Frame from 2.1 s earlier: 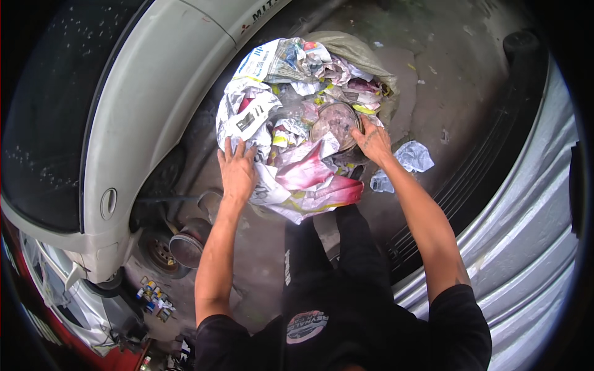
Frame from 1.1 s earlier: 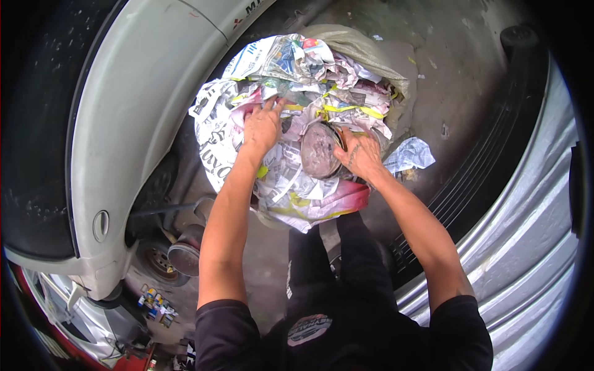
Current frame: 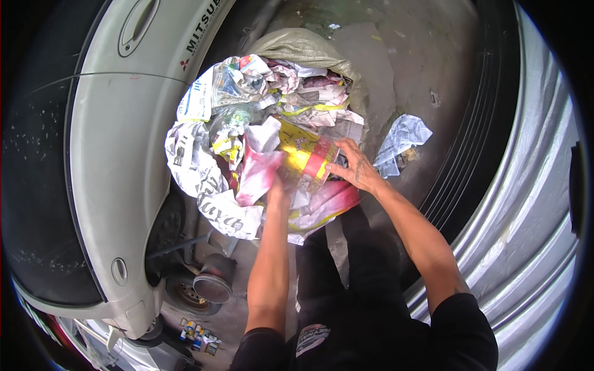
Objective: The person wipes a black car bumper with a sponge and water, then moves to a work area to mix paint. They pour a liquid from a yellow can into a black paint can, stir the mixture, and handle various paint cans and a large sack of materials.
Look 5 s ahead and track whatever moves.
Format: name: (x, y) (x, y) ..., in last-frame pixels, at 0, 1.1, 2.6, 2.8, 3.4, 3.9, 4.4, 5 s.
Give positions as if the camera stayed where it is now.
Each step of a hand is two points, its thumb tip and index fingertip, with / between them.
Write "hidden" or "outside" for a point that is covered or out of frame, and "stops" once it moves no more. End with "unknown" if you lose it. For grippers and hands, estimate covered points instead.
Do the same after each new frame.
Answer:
large woven sack of waste paper: (274, 134) (274, 134) (303, 108) (296, 110) (294, 123) (300, 119) (289, 119) (281, 131)
yellow and red paint can: (306, 156) (288, 143) (315, 150) (324, 150) (326, 147) (326, 147) hidden hidden
crumpled newspaper sheet: (401, 142) (401, 142) (401, 142) (401, 142) (396, 161) (394, 169) (408, 161) (279, 161)
left hand: (273, 160)/(282, 160) (283, 133)/(260, 126) (291, 133)/(280, 124) (278, 139)/(268, 129) (276, 141)/(265, 129) (282, 140)/(271, 125) (329, 145)/(317, 132) (247, 145)/(233, 130)
right hand: (328, 169)/(336, 141) (296, 145)/(305, 135) (393, 145)/(405, 135) (405, 166)/(409, 151) (407, 165)/(409, 150) (407, 174)/(411, 168) (418, 177)/(422, 168) (270, 139)/(274, 101)

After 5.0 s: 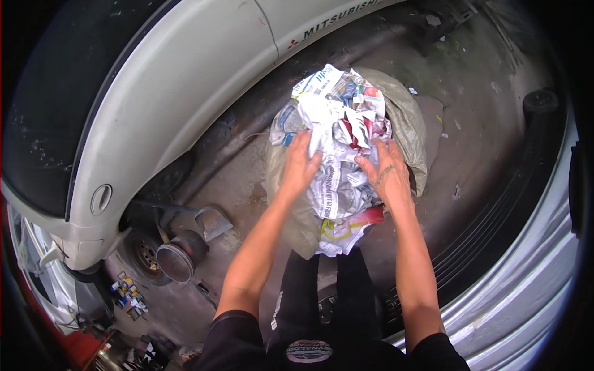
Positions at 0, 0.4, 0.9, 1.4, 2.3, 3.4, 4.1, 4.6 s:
large woven sack of waste paper: (345, 158) (338, 161) (333, 160) (322, 150) (334, 159) (340, 143) (485, 35) (379, 92)
left hand: (318, 155)/(309, 133) (303, 154)/(298, 149) (292, 163)/(291, 148) (252, 123)/(252, 123) (308, 240)/(287, 237) (232, 222)/(240, 219) unknown
right hand: (353, 164)/(372, 134) (344, 143)/(340, 115) (293, 121)/(292, 85) (330, 172)/(313, 157) (370, 163)/(372, 147) (449, 106)/(448, 105) unknown

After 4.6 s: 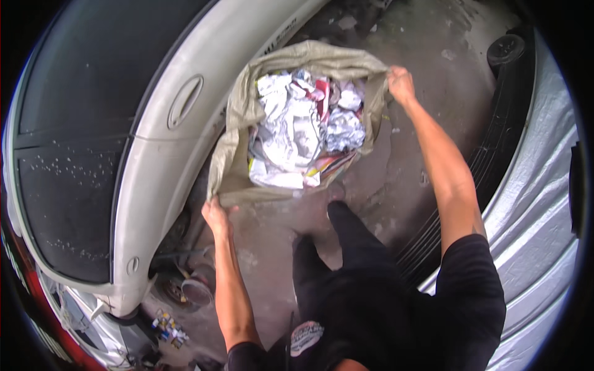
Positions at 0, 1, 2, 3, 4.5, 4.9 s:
large woven sack of waste paper: (297, 125) (301, 124) (274, 126) (246, 143) (306, 102) (308, 110)
left hand: (222, 191)/(225, 183) (232, 205)/(235, 194) (246, 214)/(249, 216) (266, 207)/(269, 198) (218, 169)/(224, 157) (254, 178)/(257, 173)
right hand: (390, 73)/(388, 71) (336, 135)/(343, 118) (301, 121)/(299, 116) (310, 114)/(309, 108) (410, 25)/(408, 27) (385, 49)/(381, 49)

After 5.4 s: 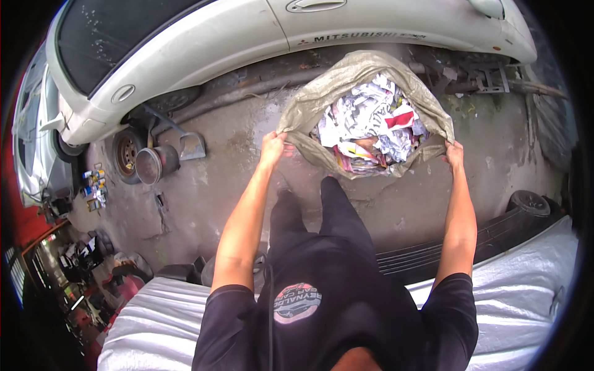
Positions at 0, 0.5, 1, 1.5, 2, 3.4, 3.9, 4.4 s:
large woven sack of waste paper: (367, 116) (363, 119) (368, 120) (370, 119) (379, 128) (376, 102) (357, 108) (374, 103)
left hand: (285, 135)/(285, 135) (279, 149)/(277, 150) (286, 143)/(275, 142) (262, 126)/(272, 125) (322, 54)/(328, 60) (397, 65)/(398, 62) (296, 142)/(295, 140) (285, 118)/(291, 117)
right hand: (445, 139)/(444, 137) (434, 141)/(436, 143) (439, 144)/(448, 136) (434, 186)/(434, 177) (438, 207)/(439, 199) (303, 112)/(303, 105) (386, 93)/(400, 74) (452, 96)/(449, 93)

